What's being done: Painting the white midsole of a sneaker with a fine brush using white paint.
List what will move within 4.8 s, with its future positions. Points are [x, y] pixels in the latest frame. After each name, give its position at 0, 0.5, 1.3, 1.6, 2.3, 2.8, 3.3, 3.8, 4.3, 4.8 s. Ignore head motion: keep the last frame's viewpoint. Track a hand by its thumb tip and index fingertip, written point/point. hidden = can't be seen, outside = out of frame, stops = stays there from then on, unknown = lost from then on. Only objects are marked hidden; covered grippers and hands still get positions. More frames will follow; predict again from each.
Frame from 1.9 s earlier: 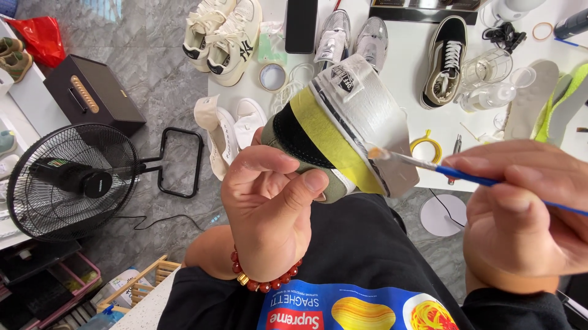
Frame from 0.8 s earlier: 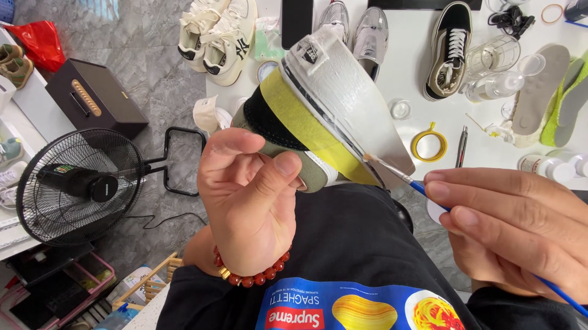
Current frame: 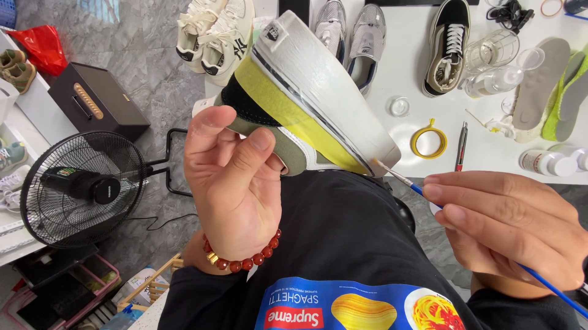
green and black sneaker with yellow masking tape: [301, 99] [299, 95] [293, 95] [291, 93] [291, 97] [292, 94] [289, 96] stops
blue-handled fine paintbrush: [482, 236] [476, 239] [472, 236] [476, 238] [480, 232] [469, 241] [475, 209] [475, 197] [472, 215] [463, 238]
left hand: [258, 144]/[230, 122] [253, 137]/[227, 117] [245, 136]/[219, 122] [240, 131]/[212, 107] [242, 139]/[214, 115] [245, 137]/[217, 122] [247, 137]/[220, 121] [246, 140]/[218, 124] [248, 140]/[217, 116] [246, 143]/[216, 116]
right hand: [432, 202]/[448, 198] [428, 205]/[443, 201] [425, 198]/[439, 196] [425, 207]/[437, 201] [439, 211]/[453, 198] [414, 213]/[428, 204] [423, 175]/[443, 170] [436, 178]/[450, 172] [425, 187]/[442, 181] [410, 187]/[428, 189]

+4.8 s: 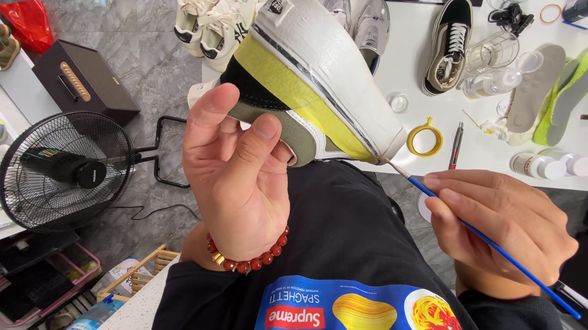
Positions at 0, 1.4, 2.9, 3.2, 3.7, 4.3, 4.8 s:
green and black sneaker with yellow masking tape: [307, 83] [324, 105] [317, 102] [327, 110] [326, 113] [334, 122] [323, 110]
blue-handled fine paintbrush: [482, 237] [521, 154] [525, 177] [524, 140] [534, 145] [534, 154] [512, 241]
left hand: [262, 131]/[232, 101] [266, 139]/[244, 116] [259, 139]/[237, 111] [265, 144]/[245, 114] [265, 145]/[244, 115] [272, 148]/[255, 120] [262, 138]/[241, 107]
right hand: [427, 184]/[448, 186] [495, 146]/[483, 148] [536, 173]/[523, 170] [497, 137]/[483, 134] [509, 140]/[518, 136] [471, 157]/[499, 133] [454, 246]/[467, 222]

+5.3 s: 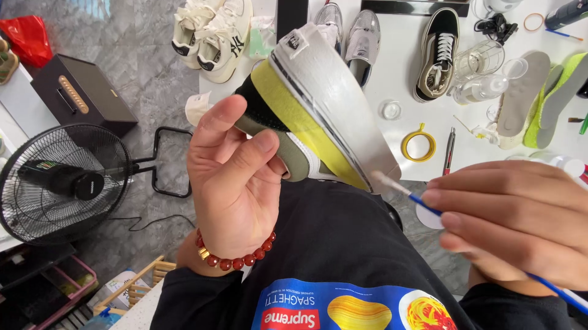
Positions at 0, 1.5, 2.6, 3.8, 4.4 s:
green and black sneaker with yellow masking tape: [315, 112] [326, 116] [342, 119] [322, 103] [318, 102]
blue-handled fine paintbrush: [485, 245] [512, 241] [493, 237] [475, 254] [517, 209]
left hand: [260, 141]/[238, 110] [268, 139]/[245, 101] [292, 138]/[275, 99] [265, 124]/[247, 84] [261, 118]/[241, 84]
right hand: [433, 245]/[447, 220] [456, 227]/[474, 205] [432, 218]/[450, 195] [425, 240]/[436, 220] [490, 199]/[477, 195]

